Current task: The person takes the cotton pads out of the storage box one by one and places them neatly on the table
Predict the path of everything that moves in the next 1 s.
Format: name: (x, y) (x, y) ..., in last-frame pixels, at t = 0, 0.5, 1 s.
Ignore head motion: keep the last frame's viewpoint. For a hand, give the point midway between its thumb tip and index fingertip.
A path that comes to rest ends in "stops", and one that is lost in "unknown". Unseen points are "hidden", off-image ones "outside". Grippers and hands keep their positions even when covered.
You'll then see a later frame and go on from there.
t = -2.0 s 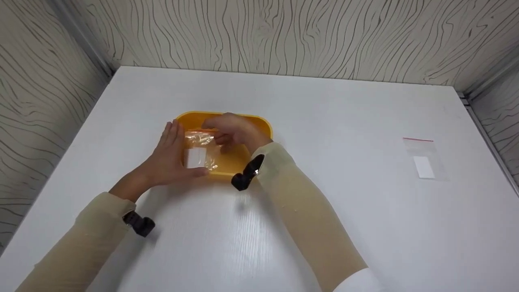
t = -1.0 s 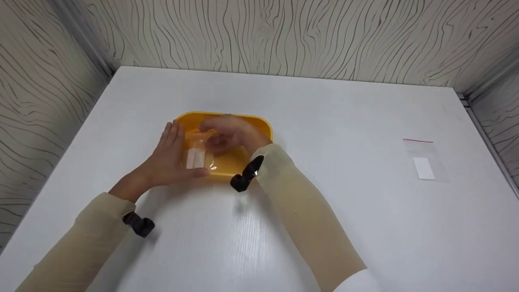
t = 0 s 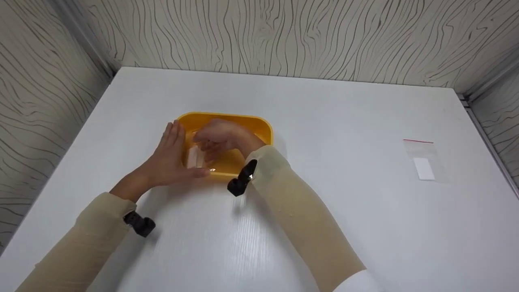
right hand: (200, 150) (208, 147) (210, 146)

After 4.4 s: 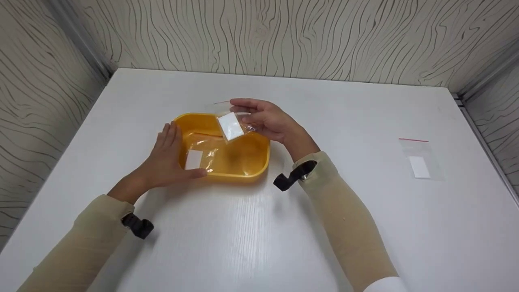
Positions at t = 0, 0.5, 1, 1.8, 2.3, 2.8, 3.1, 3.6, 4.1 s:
cotton pad in clear zip bag: hidden (250, 121) (264, 122) (289, 124) (302, 125) (311, 129) (320, 130) (328, 134) (341, 138)

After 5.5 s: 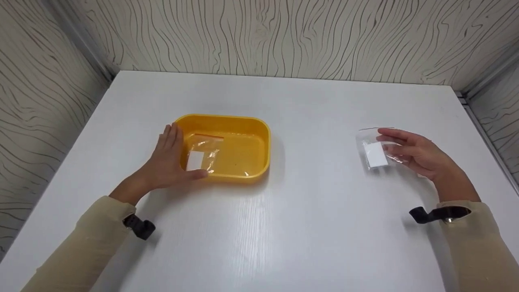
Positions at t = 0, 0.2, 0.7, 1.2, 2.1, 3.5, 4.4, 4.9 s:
cotton pad in clear zip bag: (377, 148) (380, 150) (388, 153) (387, 155) (381, 161) stops
right hand: (387, 148) (391, 149) (396, 152) (401, 143) (407, 145) (400, 153) (389, 146) (385, 144)

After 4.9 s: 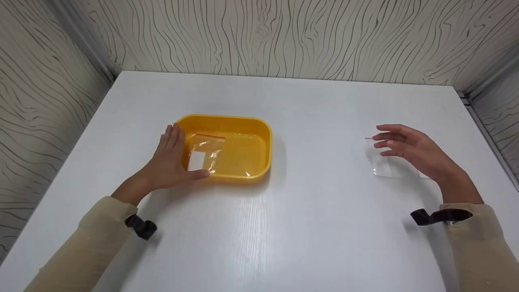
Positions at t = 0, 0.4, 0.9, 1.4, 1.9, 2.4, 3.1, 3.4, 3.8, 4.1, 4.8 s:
right hand: (387, 144) (383, 144) (374, 142) (366, 142) (358, 139) (349, 138) (332, 134) (328, 133) (320, 131) (314, 128) (298, 122)

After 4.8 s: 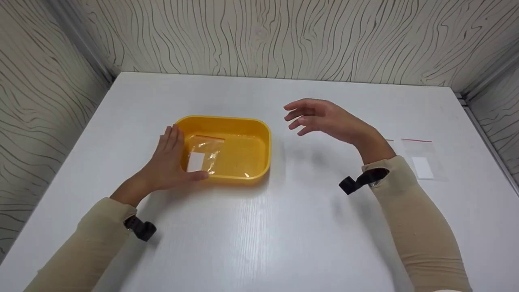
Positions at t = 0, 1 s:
right hand: (297, 123) (273, 121)

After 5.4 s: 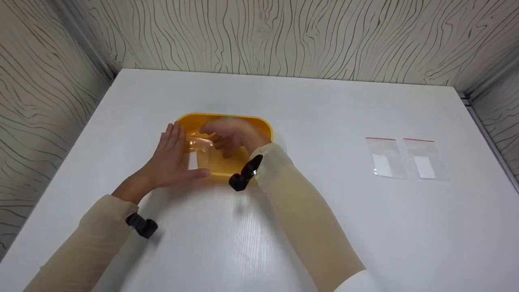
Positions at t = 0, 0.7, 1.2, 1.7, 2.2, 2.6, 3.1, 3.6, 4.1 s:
cotton pad in clear zip bag: (198, 152) (197, 153) (198, 152) (197, 152) (200, 146) (202, 147) (204, 147) (208, 143) (213, 140)
right hand: (211, 142) (208, 135) (204, 139) (202, 147) (207, 144) (208, 142) (209, 140) (214, 136) (217, 132)

